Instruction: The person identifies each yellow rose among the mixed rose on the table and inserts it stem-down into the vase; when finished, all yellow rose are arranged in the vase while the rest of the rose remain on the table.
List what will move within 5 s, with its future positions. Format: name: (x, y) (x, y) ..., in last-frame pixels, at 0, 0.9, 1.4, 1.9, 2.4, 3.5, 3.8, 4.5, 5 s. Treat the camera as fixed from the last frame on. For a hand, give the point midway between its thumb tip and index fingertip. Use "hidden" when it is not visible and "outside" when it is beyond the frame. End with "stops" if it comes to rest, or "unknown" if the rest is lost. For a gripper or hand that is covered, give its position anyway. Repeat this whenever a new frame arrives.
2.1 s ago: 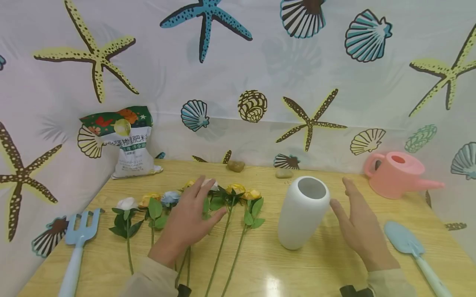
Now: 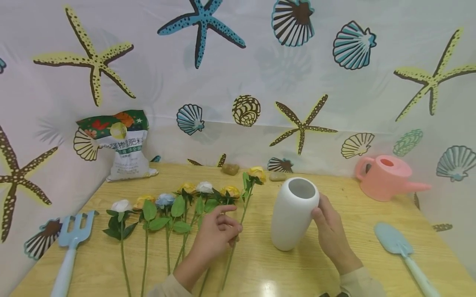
yellow rose: (257, 176) (165, 158) (172, 118) (217, 106) (251, 109) (256, 123) (269, 139) (276, 151) (278, 151)
left hand: (234, 211) (220, 175) (233, 150) (261, 152) (279, 167) (274, 160) (279, 170) (280, 178) (279, 181)

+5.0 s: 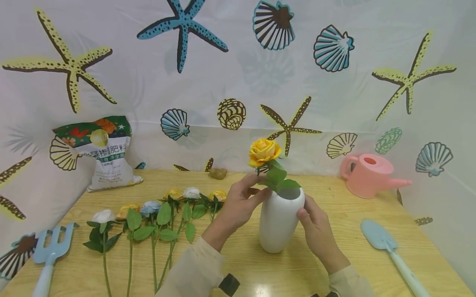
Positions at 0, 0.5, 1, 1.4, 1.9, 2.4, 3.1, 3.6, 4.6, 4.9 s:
yellow rose: (264, 153) (270, 158) (277, 162) stops
yellow rose: (218, 196) (218, 196) (218, 196) (218, 196) (218, 196) (218, 196) (217, 199) (222, 197) (191, 137) (168, 136)
left hand: (265, 183) (262, 185) (248, 189) (224, 198) (205, 217) (203, 236) (203, 243) (205, 236) (221, 182) (215, 174)

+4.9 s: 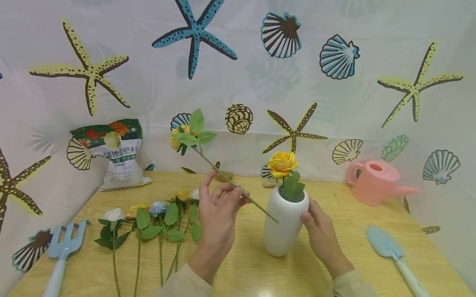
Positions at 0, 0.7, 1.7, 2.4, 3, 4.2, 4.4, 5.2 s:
yellow rose: (181, 138) (166, 123) (221, 122) (219, 129) (238, 134) (275, 165) (275, 166) (275, 170)
left hand: (222, 176) (228, 162) (257, 166) (247, 154) (257, 161) (264, 171) (266, 173) (216, 192)

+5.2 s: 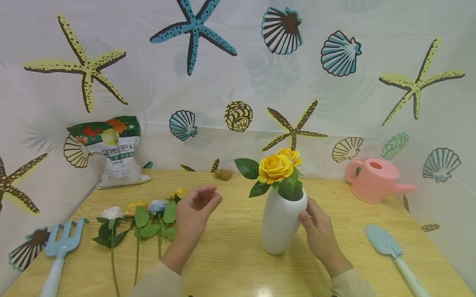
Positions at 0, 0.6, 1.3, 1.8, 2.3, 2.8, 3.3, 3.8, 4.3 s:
yellow rose: (178, 195) (178, 195) (178, 195) (180, 196) (182, 196) (180, 192) (180, 173) (165, 142) (154, 94)
left hand: (215, 191) (174, 218) (178, 233) (186, 227) (189, 236) (179, 224) (176, 213) (179, 193) (207, 170)

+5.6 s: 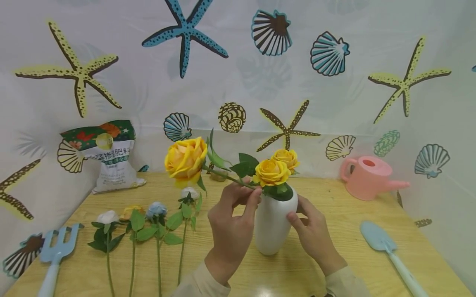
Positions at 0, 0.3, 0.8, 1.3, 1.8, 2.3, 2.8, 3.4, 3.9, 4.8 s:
yellow rose: (186, 160) (195, 167) (204, 156) (202, 152) (209, 150) (231, 155) (245, 163) (247, 163) (261, 169) (260, 170)
left hand: (250, 186) (254, 188) (253, 185) (236, 175) (241, 176) (253, 181) (259, 185) (253, 177) (260, 185) (240, 199)

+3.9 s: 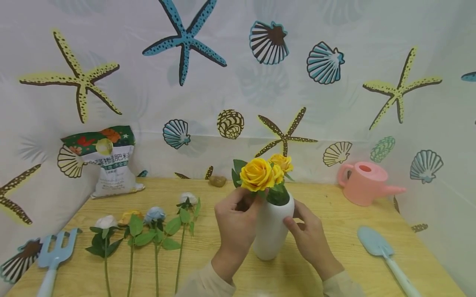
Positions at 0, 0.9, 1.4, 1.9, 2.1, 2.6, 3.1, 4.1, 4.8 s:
yellow rose: (130, 217) (130, 217) (130, 217) (130, 217) (130, 218) (130, 216) (132, 189) (116, 145) (206, 189)
left hand: (257, 190) (238, 204) (156, 228) (135, 245) (134, 246) (133, 246) (137, 224) (199, 181) unknown

